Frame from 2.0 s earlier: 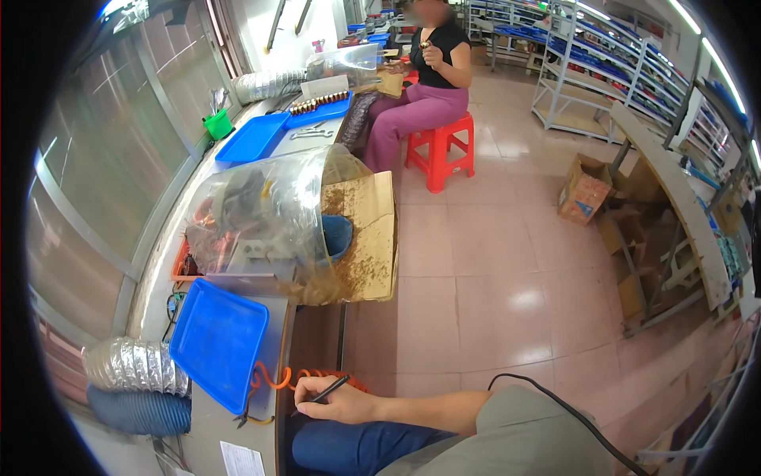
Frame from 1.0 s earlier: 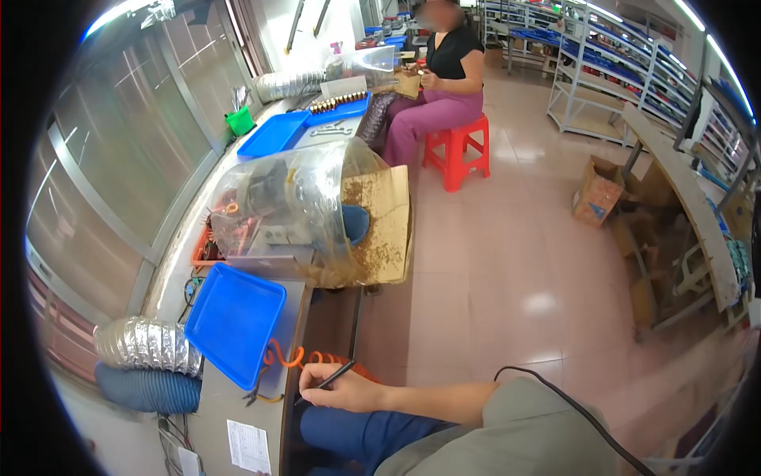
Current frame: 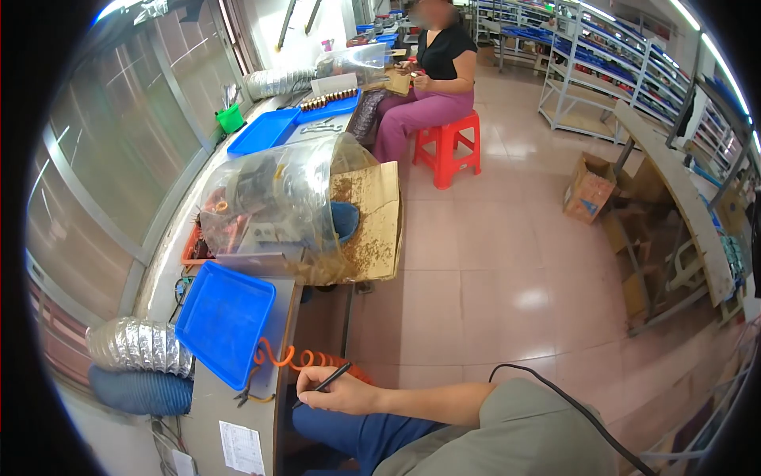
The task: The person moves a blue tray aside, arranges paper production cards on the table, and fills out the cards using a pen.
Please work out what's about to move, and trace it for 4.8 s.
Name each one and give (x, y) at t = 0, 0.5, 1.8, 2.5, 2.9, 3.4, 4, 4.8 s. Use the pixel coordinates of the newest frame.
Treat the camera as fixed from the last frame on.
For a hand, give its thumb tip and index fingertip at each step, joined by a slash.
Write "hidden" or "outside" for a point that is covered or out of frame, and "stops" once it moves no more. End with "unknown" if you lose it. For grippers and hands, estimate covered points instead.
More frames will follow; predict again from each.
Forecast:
black pen: (327, 381) (326, 379) (299, 399) (247, 435) (243, 430) (249, 441) stops
left hand: outside/(255, 475) outside outside outside (270, 470)/(251, 466) (278, 467)/(260, 462) stops
right hand: (300, 398)/(302, 397) (299, 396)/(302, 395) (280, 419)/(282, 417) (245, 446)/(242, 442) (242, 443)/(239, 439) (250, 453)/(245, 450) stops

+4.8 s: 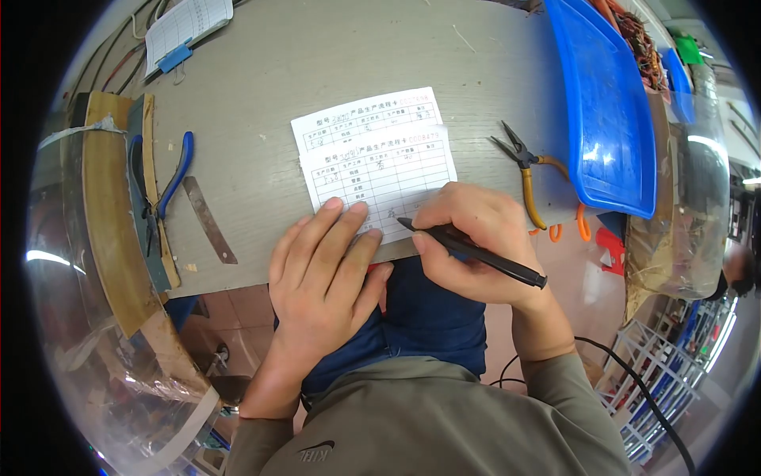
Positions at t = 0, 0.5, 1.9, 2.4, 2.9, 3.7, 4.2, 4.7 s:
black pen: (472, 251) (468, 255) (465, 261) (463, 262) (466, 264) (471, 268) (470, 272) (471, 275)
right hand: (422, 239)/(426, 227) (417, 241)/(421, 232) (414, 244)/(422, 237) (411, 246)/(421, 237) (414, 246)/(424, 240) (419, 252)/(426, 245) (417, 254)/(427, 248) (417, 257)/(430, 251)

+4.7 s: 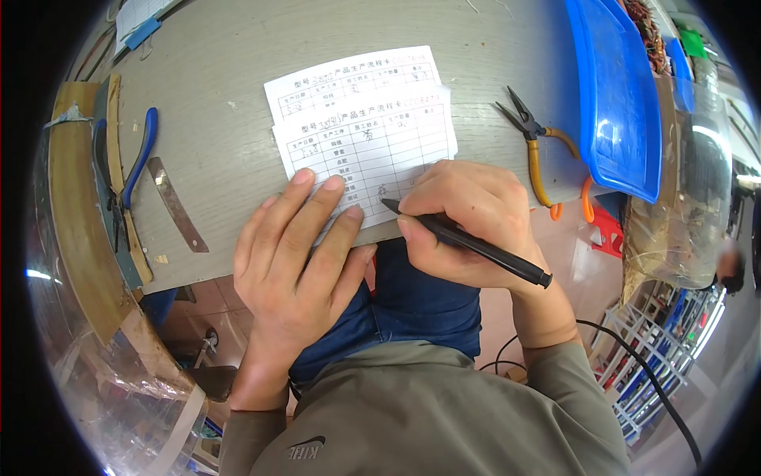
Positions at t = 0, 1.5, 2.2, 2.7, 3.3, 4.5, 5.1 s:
black pen: (467, 240) (507, 236) (492, 232) (503, 231) (524, 226) (507, 230) (508, 230)
left hand: (362, 243)/(348, 213) (384, 262)/(365, 217) (390, 246)/(382, 200) (387, 244)/(380, 200) (388, 246)/(378, 202) (387, 242)/(386, 194) (386, 242)/(388, 194)
right hand: (407, 221)/(421, 214) (449, 221)/(455, 205) (438, 211)/(448, 201) (442, 211)/(457, 203) (457, 211)/(473, 199) (449, 209)/(464, 198) (452, 209)/(462, 201)

